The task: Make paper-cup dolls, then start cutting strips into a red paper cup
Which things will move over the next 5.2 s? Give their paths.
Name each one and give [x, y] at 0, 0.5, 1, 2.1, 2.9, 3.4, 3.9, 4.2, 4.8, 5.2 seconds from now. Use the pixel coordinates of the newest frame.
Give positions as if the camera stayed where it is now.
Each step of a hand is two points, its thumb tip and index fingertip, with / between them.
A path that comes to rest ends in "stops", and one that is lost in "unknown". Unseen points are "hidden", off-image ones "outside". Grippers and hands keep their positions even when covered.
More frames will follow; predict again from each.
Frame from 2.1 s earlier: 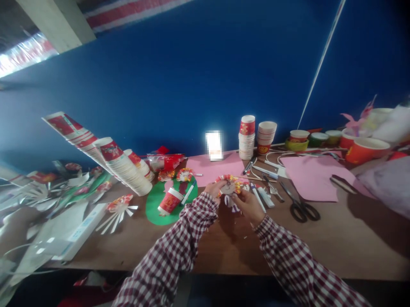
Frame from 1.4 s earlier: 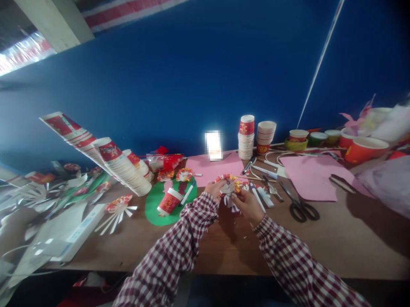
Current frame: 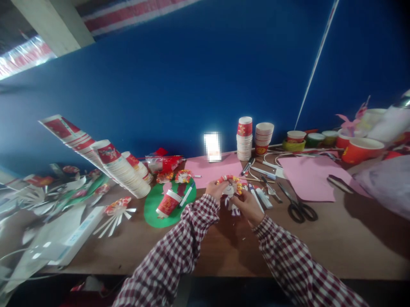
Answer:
paper doll with red-and-gold headdress: [231, 191] [231, 190] [232, 190] [233, 191] [234, 189] [227, 186] stops
left hand: [231, 181]/[229, 182] [232, 181]/[229, 181] [233, 181]/[231, 181] [234, 183]/[233, 180] [230, 185]/[232, 186] [227, 186]/[226, 187] [224, 186]/[222, 188] [227, 190]/[222, 185] [226, 188]/[223, 190] [226, 188]/[220, 194]

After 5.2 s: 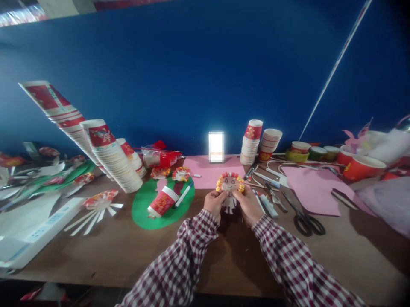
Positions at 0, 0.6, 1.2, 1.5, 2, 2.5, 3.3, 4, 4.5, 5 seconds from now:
left hand: [232, 190]/[223, 196] [232, 190]/[227, 195] [229, 189]/[228, 189] [232, 191]/[228, 189] [233, 191]/[230, 190] [232, 191]/[229, 190] stops

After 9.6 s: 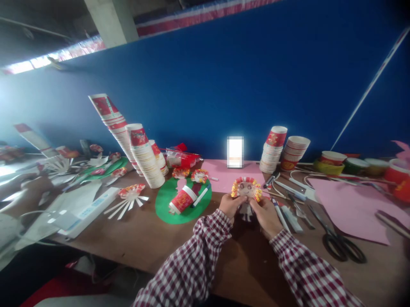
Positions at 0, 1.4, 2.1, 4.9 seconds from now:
paper doll with red-and-gold headdress: [246, 194] [246, 195] [255, 193] [210, 168]
left hand: [250, 196]/[247, 194] [249, 196]/[247, 193] [245, 194]/[244, 190] [255, 240]/[250, 235]
right hand: [247, 197]/[244, 194] [248, 197]/[244, 193] [257, 195]/[251, 192] [216, 169]/[214, 169]

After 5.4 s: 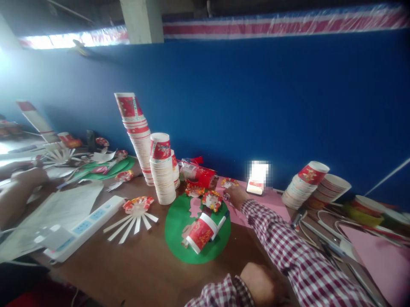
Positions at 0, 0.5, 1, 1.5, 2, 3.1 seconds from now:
red paper cup: [201, 233] [201, 233] [201, 233] [203, 232] [201, 230] [252, 296]
left hand: outside/[284, 296] [292, 302]/[285, 290] [215, 263]/[214, 247] [206, 250]/[192, 220] [203, 243]/[194, 221] outside/[247, 276]
right hand: [231, 198]/[225, 192] [268, 236]/[260, 227] [275, 298]/[267, 281] [276, 304]/[266, 285] [277, 304]/[266, 284] outside/[264, 285]

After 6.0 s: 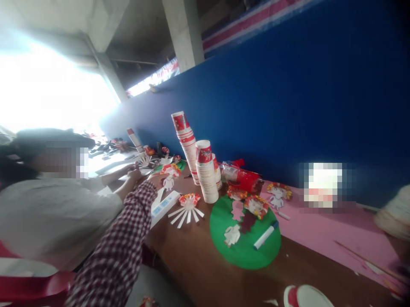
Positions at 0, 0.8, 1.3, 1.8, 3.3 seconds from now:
paper doll head with red headdress: hidden hidden [346, 243] [331, 243] [374, 269]
white paper doll body cutout: hidden hidden [360, 272] [363, 283] [379, 297]

